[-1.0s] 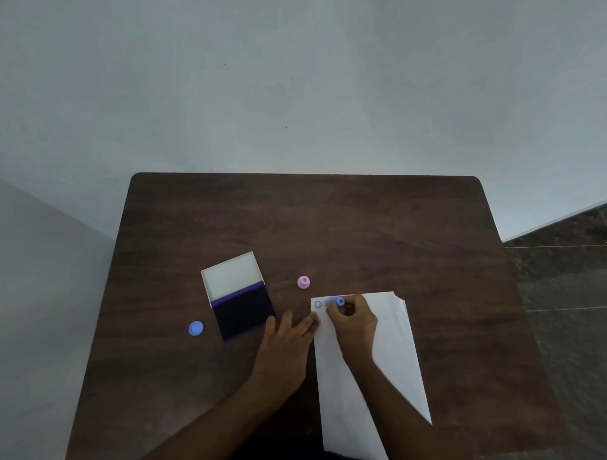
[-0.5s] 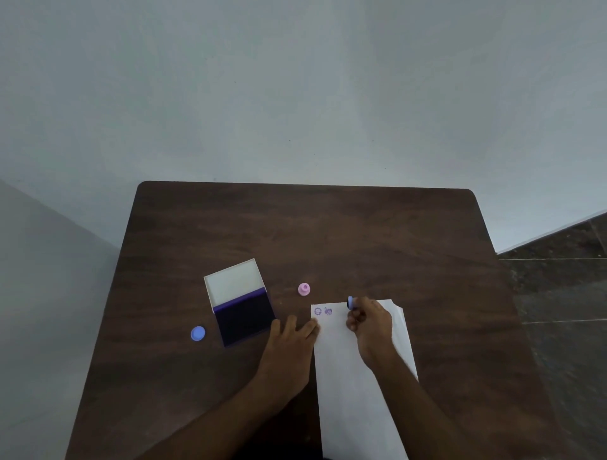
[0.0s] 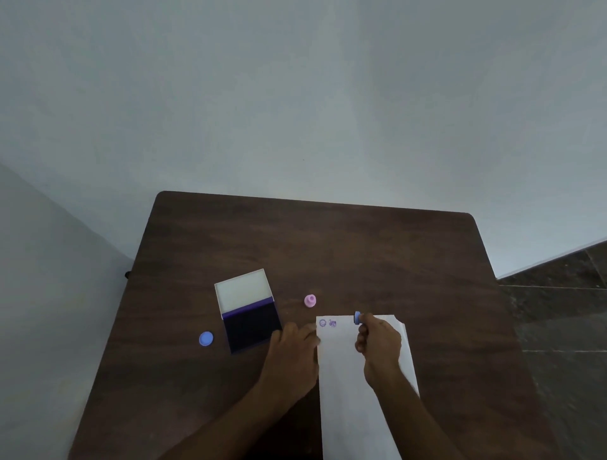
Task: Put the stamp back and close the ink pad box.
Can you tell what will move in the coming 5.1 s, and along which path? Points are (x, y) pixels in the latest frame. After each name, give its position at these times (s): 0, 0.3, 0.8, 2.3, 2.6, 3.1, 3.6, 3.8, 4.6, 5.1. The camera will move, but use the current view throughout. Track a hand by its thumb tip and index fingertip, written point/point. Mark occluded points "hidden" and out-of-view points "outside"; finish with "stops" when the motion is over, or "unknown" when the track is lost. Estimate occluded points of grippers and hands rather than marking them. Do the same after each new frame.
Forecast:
small blue stamp: (358, 318) (317, 314) (244, 321) (235, 325) (228, 330) (226, 333) (231, 324) (242, 320) (300, 289) (300, 289)
round blue stamp cap: (206, 339) (206, 339) (206, 339) (210, 332) (224, 331) (222, 334) (225, 325) (237, 321) hidden hidden
left hand: (317, 353)/(319, 331) (257, 356)/(266, 343) (206, 358)/(196, 343) (208, 332)/(212, 318) (214, 324)/(219, 322) (217, 330)/(221, 329) (225, 330)/(223, 319) (234, 334)/(229, 320) (271, 319)/(273, 312) (267, 310)/(267, 307)
right hand: (358, 316)/(357, 330) (319, 315)/(317, 316) (248, 321)/(250, 317) (240, 327)/(242, 319) (231, 336)/(233, 322) (229, 338)/(230, 325) (235, 330)/(236, 320) (245, 326)/(250, 312) (299, 287)/(304, 295) (292, 290)/(294, 274)

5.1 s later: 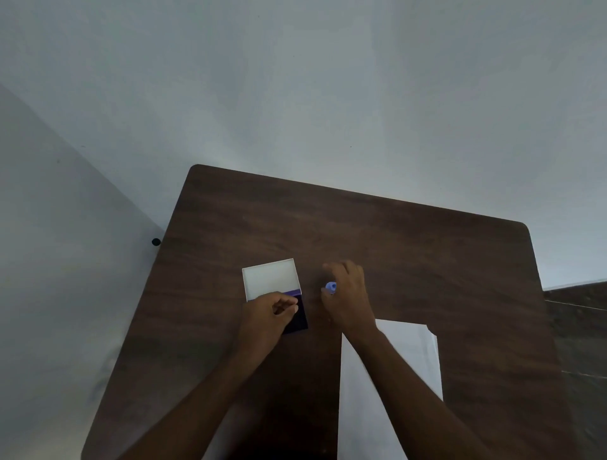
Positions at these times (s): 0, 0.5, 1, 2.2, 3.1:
ink pad box with hinged lid: (275, 293) (275, 299) (273, 304) (274, 316) (275, 318)
left hand: (296, 305)/(296, 302) (249, 295)/(242, 280) (239, 297)/(235, 281) (242, 326)/(247, 318) (243, 286)/(235, 265)
right hand: (323, 286)/(326, 269) (295, 287)/(291, 268) (300, 282)/(300, 269) (305, 321)/(298, 320) (287, 297)/(295, 273)

